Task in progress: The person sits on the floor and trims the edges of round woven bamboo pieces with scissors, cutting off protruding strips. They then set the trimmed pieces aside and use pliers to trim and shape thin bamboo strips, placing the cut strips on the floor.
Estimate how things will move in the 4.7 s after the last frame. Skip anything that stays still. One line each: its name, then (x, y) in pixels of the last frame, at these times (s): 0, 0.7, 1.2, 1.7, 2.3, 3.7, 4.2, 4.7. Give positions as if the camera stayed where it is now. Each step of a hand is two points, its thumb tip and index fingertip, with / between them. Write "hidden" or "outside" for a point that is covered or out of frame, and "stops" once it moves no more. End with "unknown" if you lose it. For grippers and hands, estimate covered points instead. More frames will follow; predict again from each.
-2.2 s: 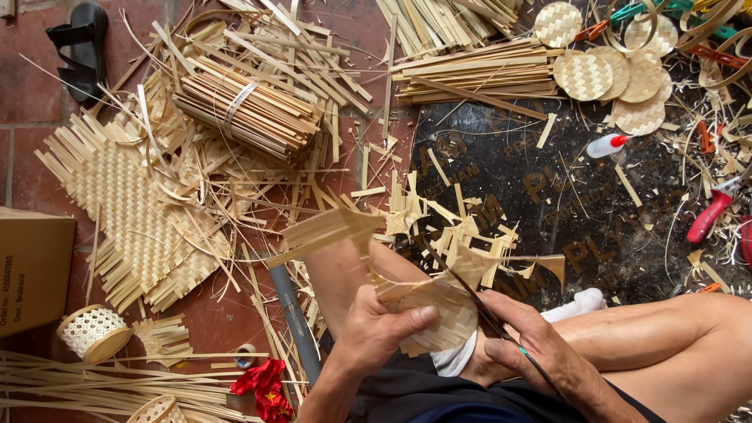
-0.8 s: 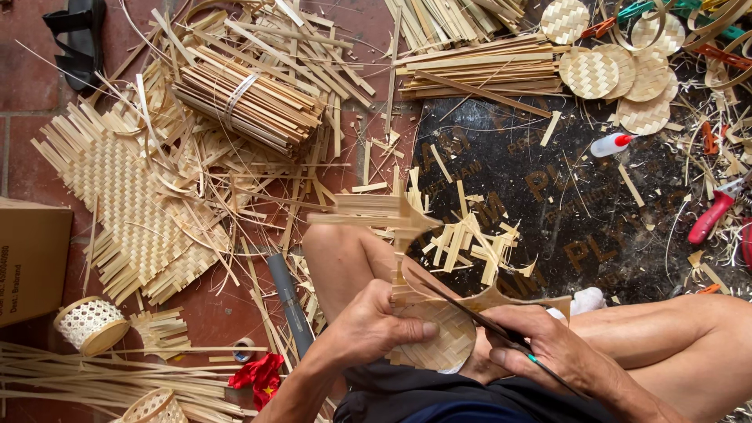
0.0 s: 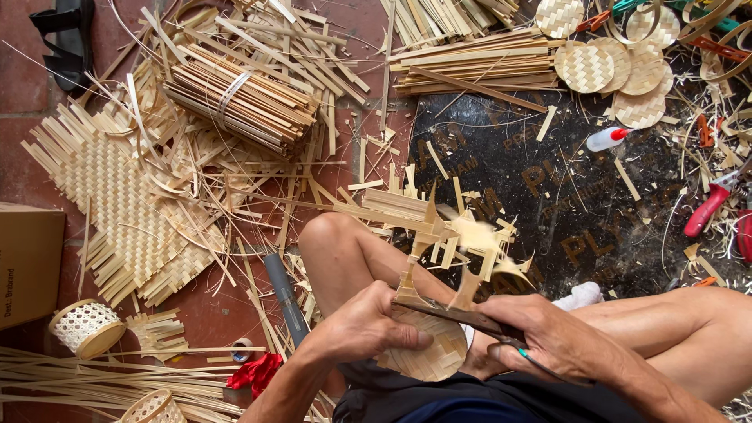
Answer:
tan round woven bamboo disc: (428, 345) (443, 285) (435, 245) (437, 254) (441, 262) (439, 283) (435, 291) (435, 300)
large dark metal scissors: (475, 321) (533, 264) (537, 264) (476, 284) (484, 289) (487, 295) (484, 298) (485, 304)
jagged woven bamboo sheet offcut: (428, 230) (540, 184) (623, 223) (623, 223) (623, 223) (567, 296) (518, 290) (512, 277)
left hand: (430, 341)/(438, 324) (389, 267)/(426, 255) (435, 248)/(437, 231) (442, 253)/(440, 242) (446, 264)/(454, 251) (446, 287)/(454, 270) (440, 298)/(452, 279) (437, 307)/(450, 292)
right hand: (501, 354)/(479, 322) (480, 287)/(491, 258) (479, 285)/(503, 251) (468, 310)/(456, 280) (479, 319)/(467, 288) (475, 316)/(463, 293) (481, 325)/(466, 295) (482, 330)/(465, 294)

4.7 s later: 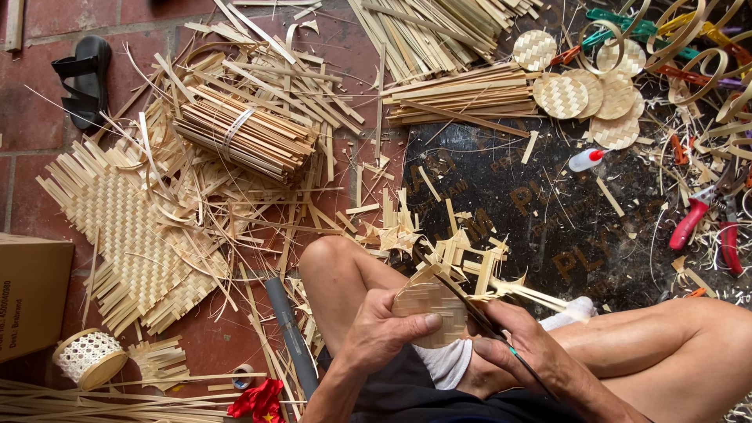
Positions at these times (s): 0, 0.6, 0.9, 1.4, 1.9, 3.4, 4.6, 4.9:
tan round woven bamboo disc: (430, 314) (430, 324) (429, 328) (428, 327) (417, 294) (409, 304) (402, 306) (403, 307)
large dark metal scissors: (479, 317) (482, 321) (478, 322) (479, 321) (460, 312) (452, 321) stops
jagged woven bamboo sheet offcut: (499, 288) (479, 274) (462, 283) (462, 283) hidden hidden hidden hidden
left hand: (433, 321)/(444, 307) (435, 331)/(444, 315) (434, 339)/(448, 320) (433, 337)/(438, 322) (416, 292)/(418, 275) (407, 303)/(403, 291) stops
right hand: (476, 343)/(460, 308) (478, 345)/(477, 327) (480, 345)/(472, 326) (481, 343)/(463, 315) (456, 337)/(440, 312) (447, 352)/(443, 334) (448, 358)/(436, 329) (449, 358)/(441, 329)

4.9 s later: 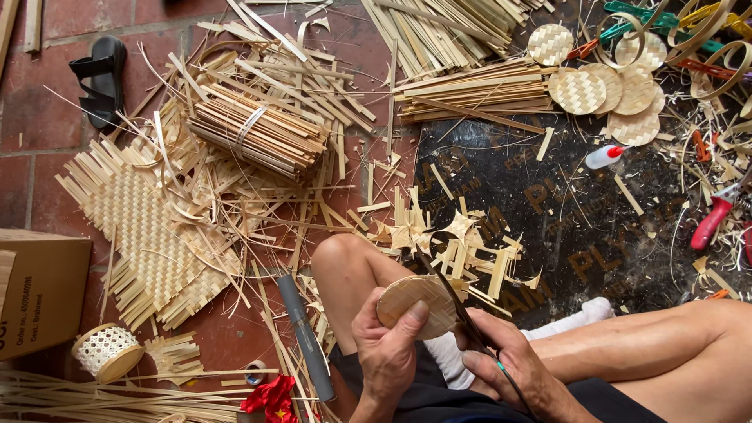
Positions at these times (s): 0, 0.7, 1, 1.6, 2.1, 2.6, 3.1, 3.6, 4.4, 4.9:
tan round woven bamboo disc: (418, 307) (424, 313) (428, 319) (429, 328) (422, 335) (428, 322) (481, 305) (546, 262) (687, 305) (740, 320)
large dark metal scissors: (468, 324) (475, 323) (482, 325) (478, 325) (466, 326) (509, 282) (523, 294) (593, 260) outside outside
pale round woven bamboo disc: hidden hidden hidden hidden hidden hidden hidden hidden (570, 99) (587, 87)
heap of woven bamboo scraps: (472, 251) (472, 251) (472, 251) (472, 251) (472, 251) (472, 251) (472, 251) (472, 251) (472, 251) (440, 232)
left hand: (418, 306)/(415, 295) (429, 314)/(429, 300) (434, 318)/(433, 304) (437, 335)/(437, 322) (432, 348)/(429, 333) (432, 325)/(428, 316) (456, 285)/(474, 268) (536, 245)/(539, 228) (560, 110)/(553, 118) (506, 275)/(518, 237)
right hand: (465, 358)/(456, 329) (471, 352)/(457, 325) (480, 356)/(470, 330) (492, 355)/(470, 311) (493, 357)/(475, 314) (492, 317)/(486, 277) (503, 309)/(523, 280) (565, 267)/(584, 245) (711, 315)/(723, 297) unknown

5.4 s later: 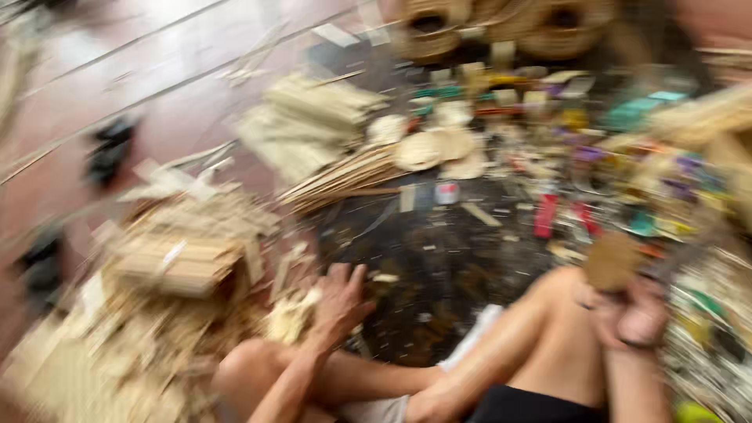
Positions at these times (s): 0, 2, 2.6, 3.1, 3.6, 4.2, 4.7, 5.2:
heap of woven bamboo scraps: (294, 315) (279, 316) (245, 325) stops
left hand: (372, 307)/(365, 268) (332, 331)/(328, 335) (287, 292)/(290, 293) (287, 296)/(289, 293) (286, 285)/(279, 289) (301, 344)/(303, 337) (325, 281)/(333, 274) (305, 294)/(315, 286)
right hand: (642, 273)/(618, 271) (634, 258)/(658, 250) (399, 272)/(399, 264) (389, 289)/(387, 277) (394, 296)/(390, 284) (333, 259)/(332, 255) (214, 247)/(229, 245) (215, 246)/(219, 252)

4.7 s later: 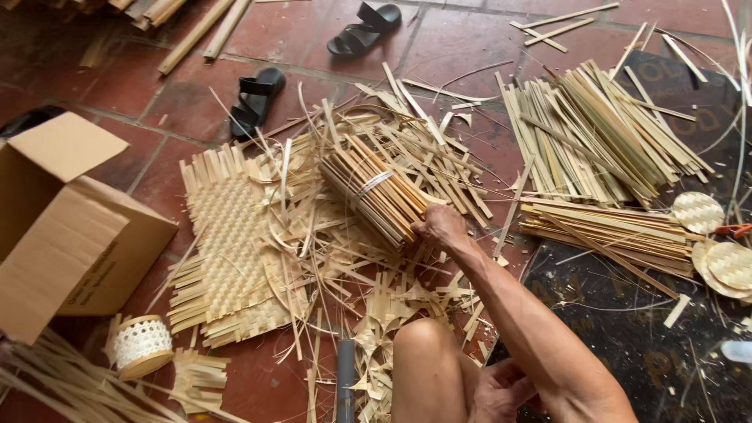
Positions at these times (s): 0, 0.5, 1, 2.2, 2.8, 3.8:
handful of orange-brown bamboo strips: (394, 194) (407, 197) (405, 197) (526, 390) outside (586, 420)
left hand: (539, 371)/(542, 363) (500, 361)/(506, 352) (502, 355)/(509, 347) (540, 372)/(547, 355) outside (574, 404)/(575, 381)
right hand: (413, 217)/(428, 225) (423, 222)/(421, 230) (426, 221)/(430, 233) outside outside outside

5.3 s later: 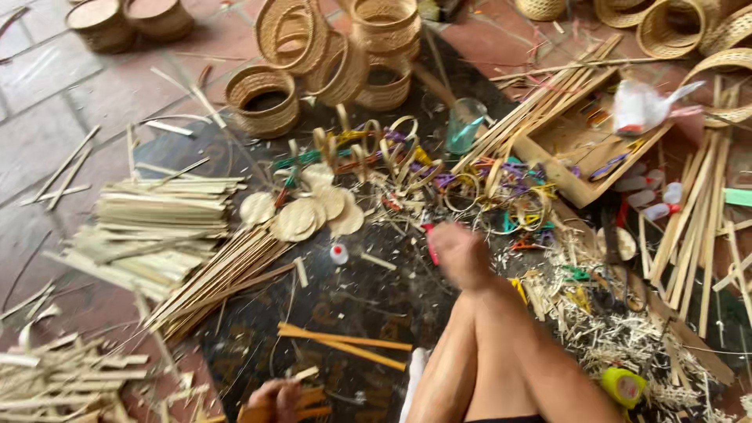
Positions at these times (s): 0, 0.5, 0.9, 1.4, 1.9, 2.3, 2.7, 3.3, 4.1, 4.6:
handful of orange-brown bamboo strips: (282, 409) (285, 399) (287, 391) (286, 385) outside (287, 418) (271, 397) (258, 414) (278, 389) (292, 336)
right hand: (440, 244)/(435, 244) (567, 158)/(556, 145) (525, 154)/(524, 144) (294, 370)/(284, 364) outside outside/(263, 417) (266, 409)/(263, 396) outside outside (396, 219)/(419, 206)

